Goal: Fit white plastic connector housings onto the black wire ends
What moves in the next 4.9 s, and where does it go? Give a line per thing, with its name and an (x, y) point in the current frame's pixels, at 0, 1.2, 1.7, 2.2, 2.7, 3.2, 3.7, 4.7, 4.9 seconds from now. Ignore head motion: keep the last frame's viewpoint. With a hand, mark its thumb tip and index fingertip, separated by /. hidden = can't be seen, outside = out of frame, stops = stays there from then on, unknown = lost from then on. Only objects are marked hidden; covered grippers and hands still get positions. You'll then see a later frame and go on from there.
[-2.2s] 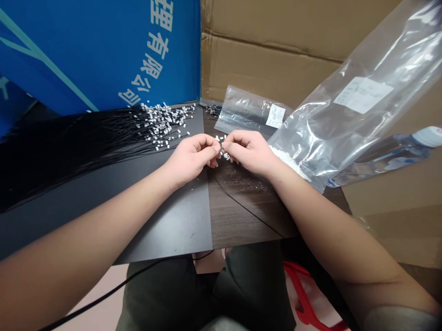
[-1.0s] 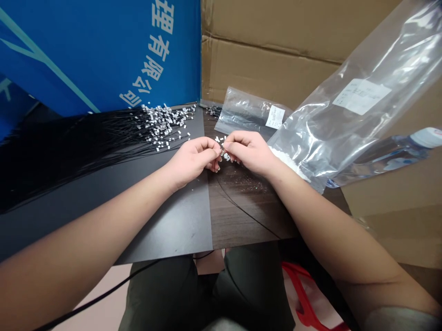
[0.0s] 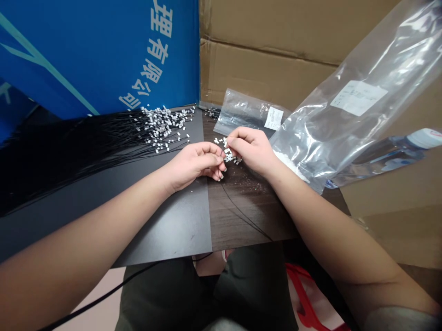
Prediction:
thin black wire: (242, 212) (213, 216) (206, 216) (201, 215) (200, 214) (199, 214) (198, 214) (97, 110) (102, 110)
small white connector housing: (227, 145) (223, 145) (221, 148) (219, 150) (219, 150) (219, 151) (218, 151) (138, 84) (147, 83)
left hand: (225, 162)/(222, 158) (228, 156)/(220, 156) (222, 154)/(218, 156) (220, 156)/(217, 157) (220, 154)/(217, 156) (222, 154)/(216, 157) (221, 153)/(216, 157) (137, 88)/(131, 88) (141, 86)/(139, 87)
right hand: (228, 141)/(230, 149) (224, 143)/(228, 152) (224, 147)/(226, 154) (223, 150)/(224, 156) (222, 150)/(225, 156) (222, 151)/(225, 158) (221, 152)/(223, 158) (230, 132)/(233, 142) (229, 133)/(231, 143)

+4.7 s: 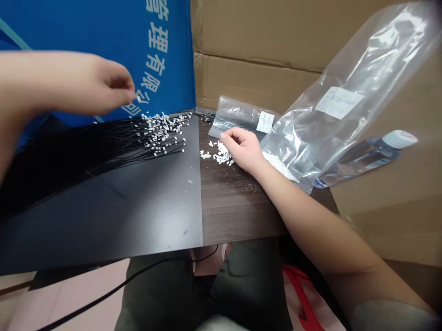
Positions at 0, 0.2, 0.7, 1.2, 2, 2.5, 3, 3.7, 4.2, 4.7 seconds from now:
thin black wire: hidden hidden hidden hidden (198, 114) (211, 95) (263, 66) (233, 188) (224, 194) (225, 195)
left hand: (138, 99)/(133, 100) (142, 97)/(141, 98) (177, 124)/(173, 127) (260, 242)/(240, 234) (261, 245)/(247, 240) (262, 242)/(249, 238) (268, 243)/(248, 238) (205, 143)/(203, 143) (202, 146)/(201, 141) (207, 145)/(202, 145)
right hand: (222, 137)/(225, 146) (221, 138)/(224, 147) (223, 135)/(226, 144) (228, 134)/(229, 141) (211, 128)/(209, 126) (216, 76)/(213, 76) outside (203, 132)/(210, 128) (197, 147)/(209, 141) (197, 148)/(208, 142)

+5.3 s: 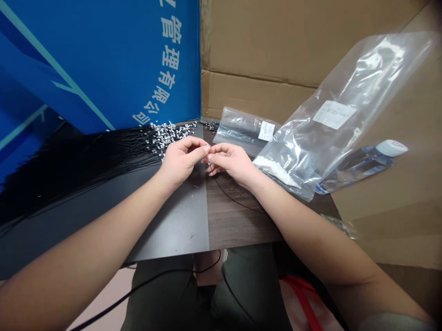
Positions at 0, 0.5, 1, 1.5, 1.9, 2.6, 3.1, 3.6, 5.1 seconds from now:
small white connector housing: hidden hidden hidden hidden hidden hidden hidden (207, 159) (207, 147)
left hand: (212, 149)/(208, 150) (211, 148)/(207, 148) (213, 150)/(209, 150) (212, 147)/(208, 150) (211, 146)/(207, 150) (209, 146)/(207, 149) (205, 162)/(206, 163) (205, 162)/(204, 164) (211, 146)/(209, 145)
right hand: (203, 158)/(209, 156) (202, 159)/(207, 160) (202, 156)/(208, 158) (203, 156)/(209, 157) (203, 155)/(210, 157) (212, 146)/(215, 150) (219, 142)/(220, 145) (217, 144)/(219, 147) (211, 150)/(214, 153)

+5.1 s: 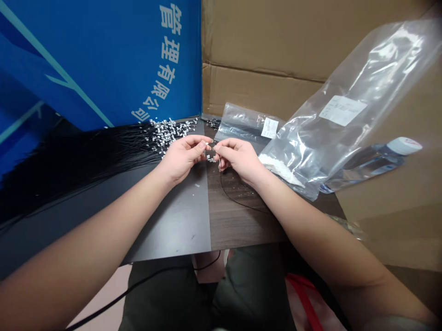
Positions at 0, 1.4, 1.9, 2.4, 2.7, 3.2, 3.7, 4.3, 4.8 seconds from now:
right hand: (212, 147)/(216, 150) (208, 154)/(212, 158) (209, 154)/(213, 158) (210, 155)/(213, 158) stops

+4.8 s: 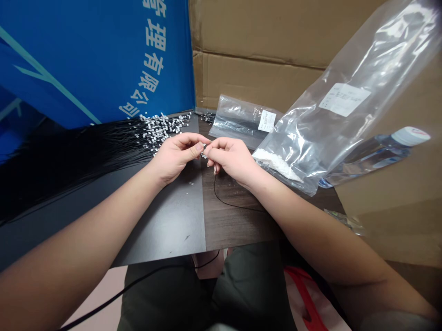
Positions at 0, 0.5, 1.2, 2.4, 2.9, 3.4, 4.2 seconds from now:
left hand: (208, 148)/(208, 143) (208, 146)/(208, 142) (211, 149)/(206, 146) (209, 152)/(202, 156) stops
right hand: (205, 154)/(208, 156) (205, 153)/(207, 156) (209, 154)/(210, 157) (207, 157)/(208, 162) (207, 157)/(208, 161) (208, 159)/(209, 164) (208, 159)/(209, 165)

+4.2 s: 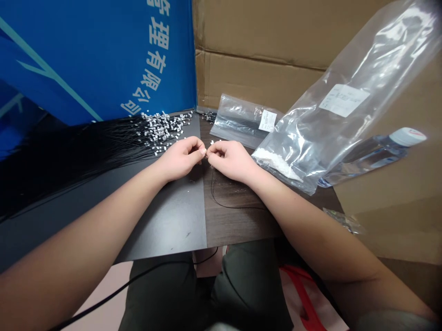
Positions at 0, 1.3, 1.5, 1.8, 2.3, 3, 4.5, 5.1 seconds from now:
thin black wire: (221, 205) (208, 199) (208, 203) (216, 222) (217, 215) (224, 218) (230, 217) (231, 217)
small white connector housing: (206, 152) (190, 137) (188, 136) (198, 150) (202, 154) (206, 155) stops
left hand: (208, 153)/(203, 156) (194, 139)/(189, 143) (193, 139)/(188, 143) (202, 152)/(198, 154) (204, 154)/(201, 157) (208, 156)/(205, 160) (209, 153)/(205, 158) (211, 153)/(206, 158)
right hand: (209, 157)/(210, 164) (199, 161)/(204, 170) (196, 174)/(204, 183) (200, 184)/(213, 189) (208, 159)/(207, 162) (209, 163)/(209, 166) stops

